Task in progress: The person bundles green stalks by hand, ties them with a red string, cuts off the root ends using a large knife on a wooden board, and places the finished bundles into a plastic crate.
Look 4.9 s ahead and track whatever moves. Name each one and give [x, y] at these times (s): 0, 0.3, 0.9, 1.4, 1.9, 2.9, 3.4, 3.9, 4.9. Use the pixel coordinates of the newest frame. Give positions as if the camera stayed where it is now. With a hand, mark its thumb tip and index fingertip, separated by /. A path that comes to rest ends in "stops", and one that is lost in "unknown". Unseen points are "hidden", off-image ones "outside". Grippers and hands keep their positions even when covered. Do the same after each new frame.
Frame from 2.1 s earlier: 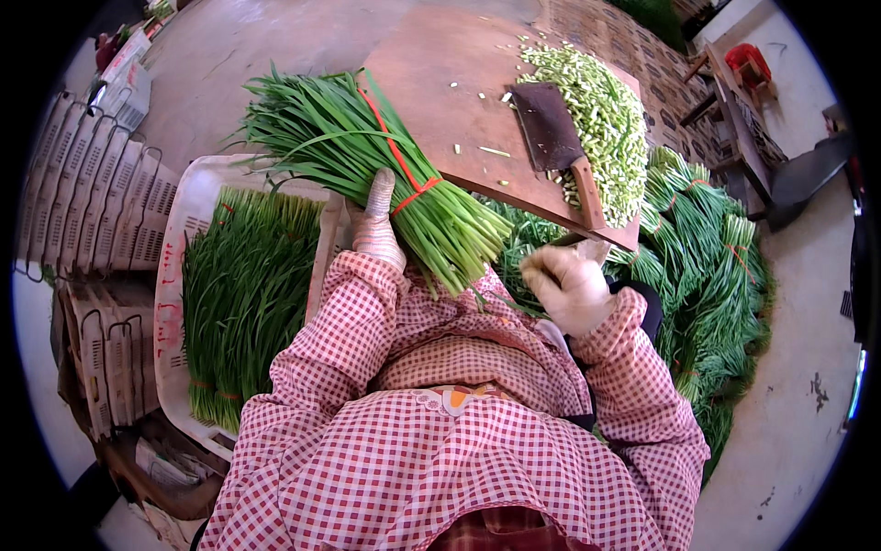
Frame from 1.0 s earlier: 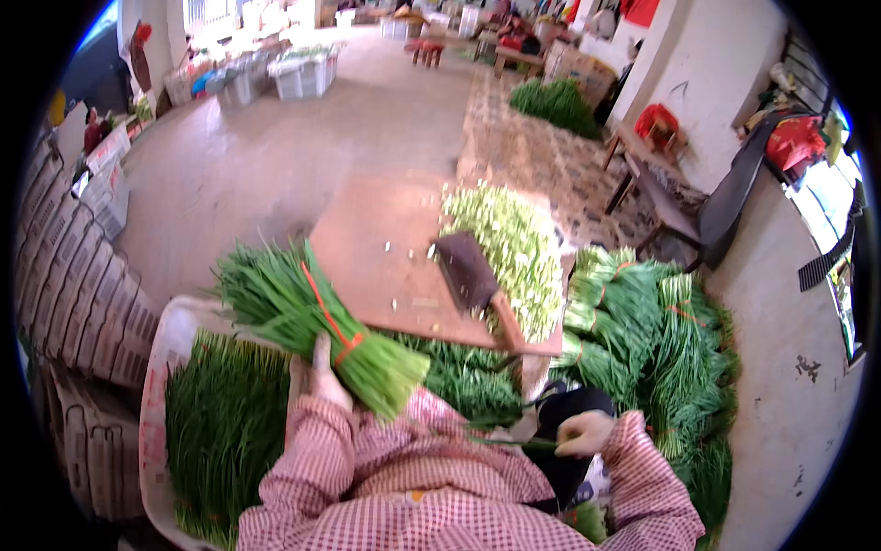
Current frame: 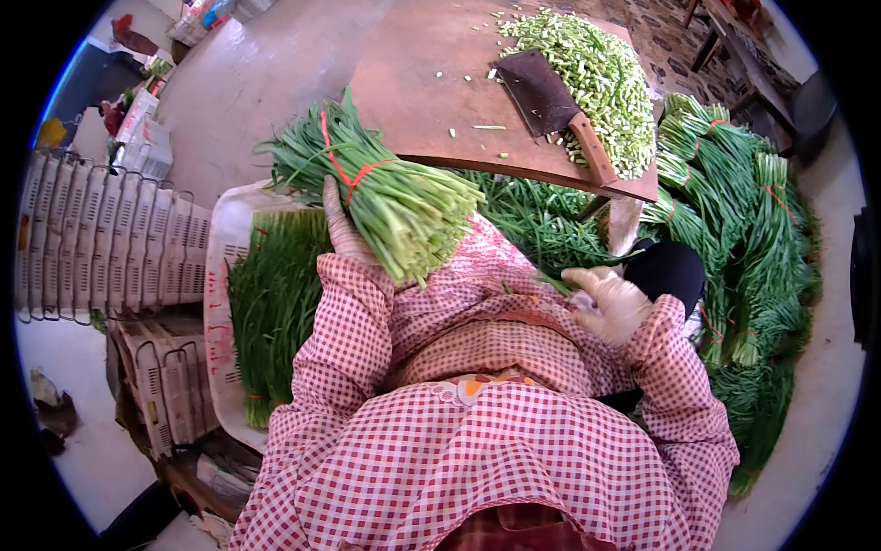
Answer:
bundle of green chives tied with red string: [372, 190] [319, 193] [331, 179] [393, 224] [428, 236] [428, 240] [435, 240] [442, 249] [470, 276]
left hand: [320, 176]/[376, 162] [272, 192]/[312, 152] [273, 182]/[337, 157] [342, 304]/[362, 243] [392, 339]/[395, 252] [406, 333]/[384, 259] [408, 344]/[387, 275] [423, 351]/[390, 284] [434, 368]/[405, 291]
right hand: [572, 306]/[569, 286] [483, 220]/[484, 214] [492, 220]/[486, 227] [457, 297]/[436, 240] [463, 238]/[443, 224] [534, 201]/[532, 199] [614, 180]/[611, 160] [610, 166]/[597, 170] [519, 150]/[519, 157]

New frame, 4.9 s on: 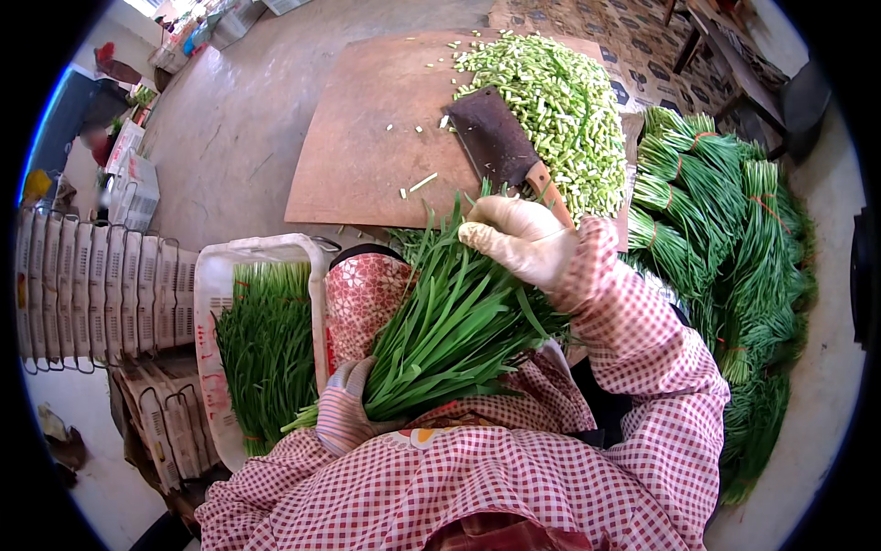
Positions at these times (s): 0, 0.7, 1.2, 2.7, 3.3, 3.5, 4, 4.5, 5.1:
bundle of green chives tied with red string: [434, 337] [441, 319] [443, 326] [418, 304] [410, 298] [412, 300] [432, 315] [432, 327] [455, 330]
left hand: [404, 423]/[373, 355] [406, 408]/[370, 345] [407, 409]/[374, 343] [393, 327]/[347, 283] [370, 324]/[336, 284] [380, 327]/[326, 267] [408, 370]/[349, 267] [403, 386]/[393, 300] [421, 373]/[411, 275]
right hand: [464, 228]/[470, 228] [468, 228]/[477, 229] [453, 259]/[465, 251] [435, 319]/[437, 292] [444, 329]/[440, 305] [450, 335]/[440, 313] [460, 314]/[448, 308] [464, 318]/[452, 304] [517, 317]/[509, 298]

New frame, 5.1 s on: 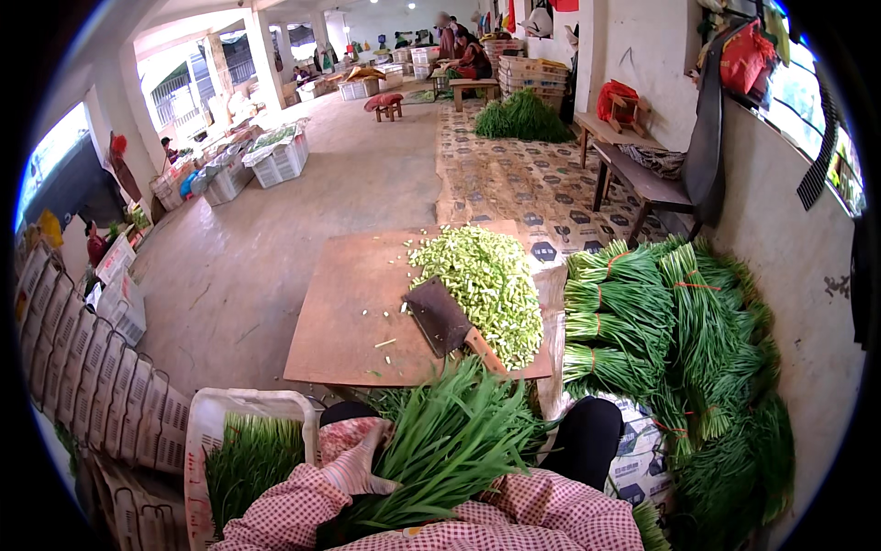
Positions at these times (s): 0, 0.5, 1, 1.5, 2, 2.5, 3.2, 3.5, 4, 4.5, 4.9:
bundle of green chives tied with red string: [427, 461] [401, 446] [387, 425] [374, 449] [370, 450] [380, 443] [382, 430] [374, 450] [376, 437] [384, 427] [377, 437]
left hand: [402, 492]/[387, 421] [368, 487]/[353, 445] [363, 451]/[343, 422] [345, 447]/[342, 429] [334, 432]/[340, 427] [352, 452]/[334, 410] [361, 449]/[353, 424] [340, 442]/[337, 424] [338, 445]/[333, 424] [350, 451]/[333, 416] [349, 450]/[335, 417]
right hand: [477, 446]/[470, 436] [453, 418]/[452, 403] [459, 462]/[441, 437] [438, 449]/[438, 444] [455, 423]/[441, 428] [463, 412]/[443, 411] [395, 485]/[385, 467] [396, 491]/[390, 478] [384, 483]/[375, 455] [367, 463]/[378, 455] [373, 442]/[381, 444]

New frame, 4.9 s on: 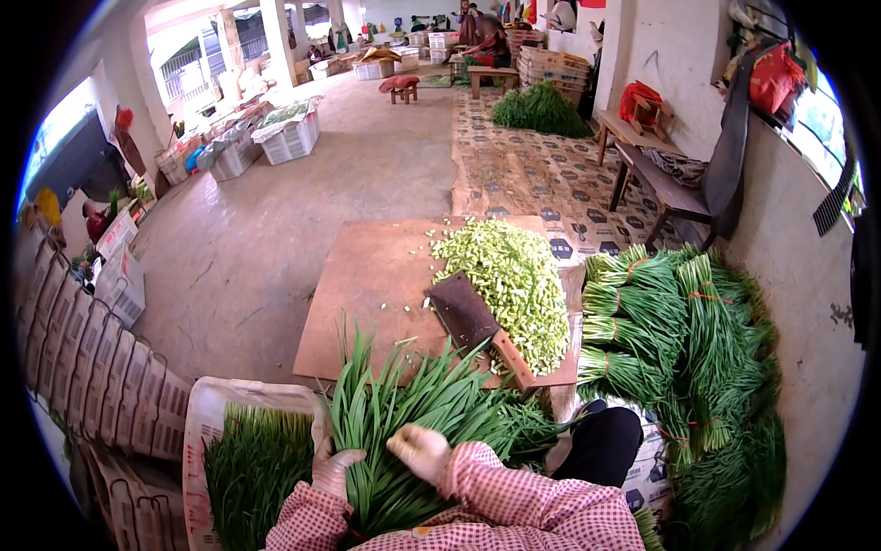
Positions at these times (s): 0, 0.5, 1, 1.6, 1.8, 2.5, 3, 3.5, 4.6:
bundle of green chives tied with red string: [392, 441] [381, 444] [384, 430] [417, 450] [398, 451] stops
left hand: [362, 455]/[346, 418] [344, 463]/[311, 414] [368, 463]/[340, 415] [383, 493]/[370, 455] [365, 481]/[351, 451] [378, 487]/[376, 452] [376, 469]/[377, 451] [369, 463]/[372, 448] [375, 464]/[365, 442]
right hand: [388, 447]/[396, 448] [476, 477]/[470, 462] [417, 480]/[409, 471] [438, 456]/[423, 436] [436, 452]/[423, 437] [470, 446]/[455, 441] [561, 364]/[552, 371] [474, 461]/[474, 461] [456, 450]/[451, 441]

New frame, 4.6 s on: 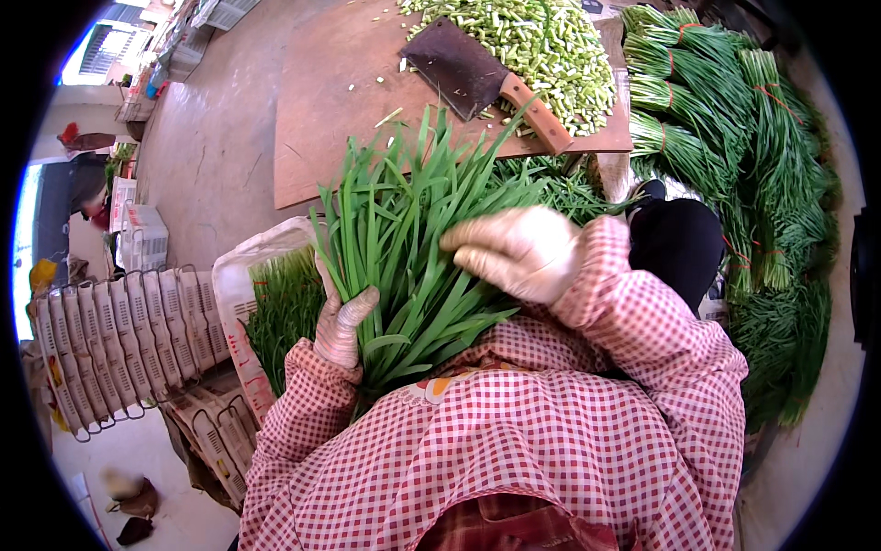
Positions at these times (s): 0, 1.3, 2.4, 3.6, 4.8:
bundle of green chives tied with red string: [410, 269] [392, 269] [387, 269] [425, 286] [313, 290]
left hand: [371, 293]/[366, 262] [342, 269]/[368, 253] [352, 285]/[365, 261] [415, 310]/[366, 248] [277, 326]/[277, 296]
right hand: [462, 260]/[458, 244] [442, 293]/[439, 274] [434, 247]/[426, 233] [438, 231]/[444, 217] [580, 229]/[568, 211]

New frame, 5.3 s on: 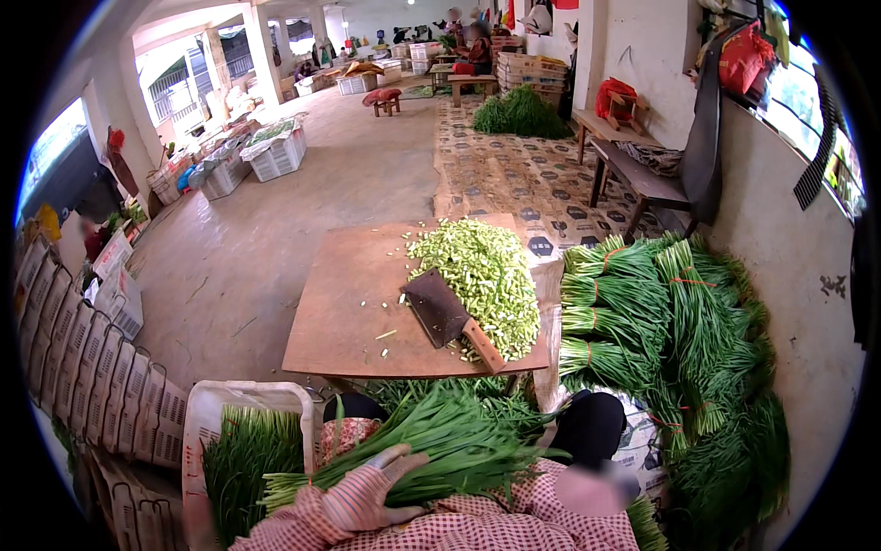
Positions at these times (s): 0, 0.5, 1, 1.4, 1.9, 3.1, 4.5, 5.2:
bundle of green chives tied with red string: [413, 461] [435, 454] [414, 438] [423, 443] [398, 443] [385, 442] [350, 498] [270, 451]
left hand: [424, 512]/[425, 459] [406, 484]/[408, 409] [387, 449]/[379, 419] [405, 455]/[388, 415] [373, 433]/[364, 413] [373, 414]/[354, 393] [374, 538]/[346, 501] [274, 455]/[265, 418]
right hand: [413, 445]/[398, 443] [482, 381]/[453, 384] [544, 355]/[525, 361] [456, 389]/[459, 374] [531, 384]/[524, 381] [512, 385]/[505, 377] [403, 515]/[352, 459] [333, 469]/[258, 400]

